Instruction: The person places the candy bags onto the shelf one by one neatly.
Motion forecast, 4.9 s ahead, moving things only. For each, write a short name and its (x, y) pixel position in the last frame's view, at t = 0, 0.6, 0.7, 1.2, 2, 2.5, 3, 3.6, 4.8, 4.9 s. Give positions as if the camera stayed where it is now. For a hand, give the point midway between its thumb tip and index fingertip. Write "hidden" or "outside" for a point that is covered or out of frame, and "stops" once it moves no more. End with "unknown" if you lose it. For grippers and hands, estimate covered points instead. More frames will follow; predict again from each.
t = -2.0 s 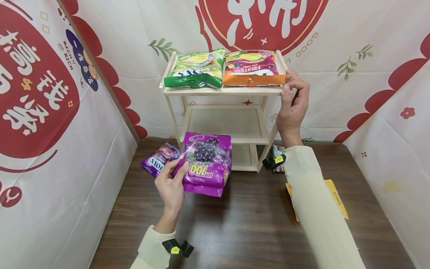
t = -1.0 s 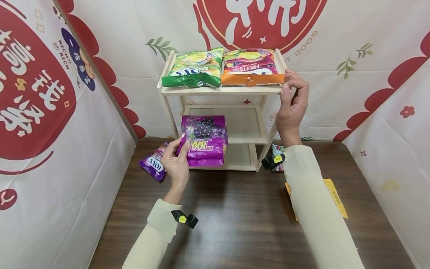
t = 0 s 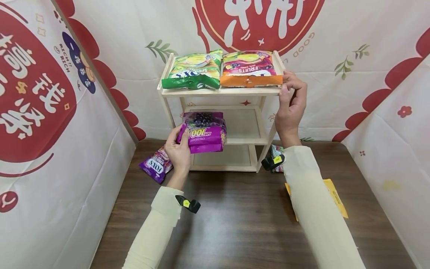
magenta Lot 100 blackcurrant candy bag: (204, 132) (206, 128) (205, 129) (204, 130) (204, 129) (204, 126) (204, 125) (204, 123) stops
left hand: (193, 128) (195, 124) (194, 126) (211, 136) (222, 142) (223, 140) (227, 138) (225, 136) (224, 131) (224, 132)

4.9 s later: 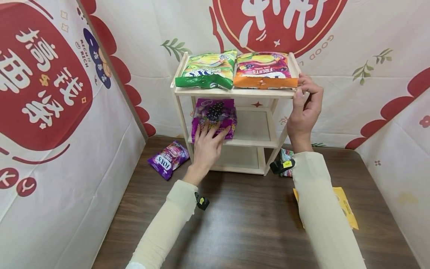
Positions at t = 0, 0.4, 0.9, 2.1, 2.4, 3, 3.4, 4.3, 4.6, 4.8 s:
left hand: (234, 133) (231, 140) (230, 142) (191, 159) (183, 162) (177, 169) (180, 168) (182, 174) (183, 177) (184, 180)

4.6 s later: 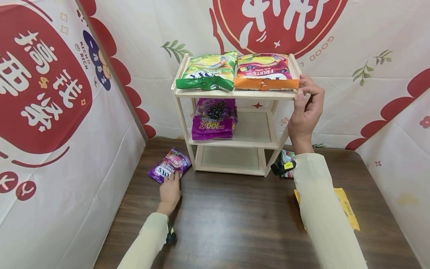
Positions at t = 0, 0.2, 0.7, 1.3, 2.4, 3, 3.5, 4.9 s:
purple Fox's Berries candy bag: (170, 167) (169, 169) (169, 173) (169, 182) (187, 192) (198, 199) (207, 205) (211, 209)
left hand: (183, 179) (184, 181) (184, 185) (186, 191) (202, 205) (215, 213) (225, 220) (210, 206)

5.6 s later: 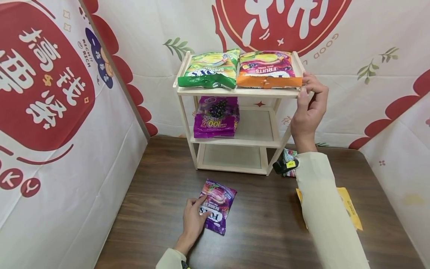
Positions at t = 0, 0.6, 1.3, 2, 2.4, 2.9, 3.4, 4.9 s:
purple Fox's Berries candy bag: (216, 206) (220, 206) (226, 207) (229, 206) (233, 200) (241, 189) (247, 173) (258, 149)
left hand: (216, 203) (216, 203) (225, 201) (230, 197) (234, 190) (241, 177) (245, 162) (250, 145)

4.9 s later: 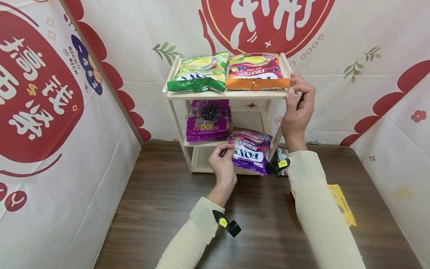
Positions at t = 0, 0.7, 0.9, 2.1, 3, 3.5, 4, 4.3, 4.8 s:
purple Fox's Berries candy bag: (250, 150) (250, 144) (250, 145) (250, 145) (250, 132) (250, 130) (250, 129) (248, 126) (248, 124)
left hand: (242, 146) (245, 144) (246, 145) (266, 160) (263, 145) (264, 144) (264, 148) (262, 146) (261, 144)

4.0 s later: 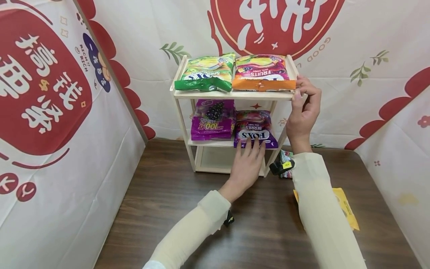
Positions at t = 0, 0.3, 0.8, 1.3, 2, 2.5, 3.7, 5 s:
left hand: (268, 150) (266, 147) (265, 145) (264, 144) (249, 159) (208, 136) (204, 88) (205, 87)

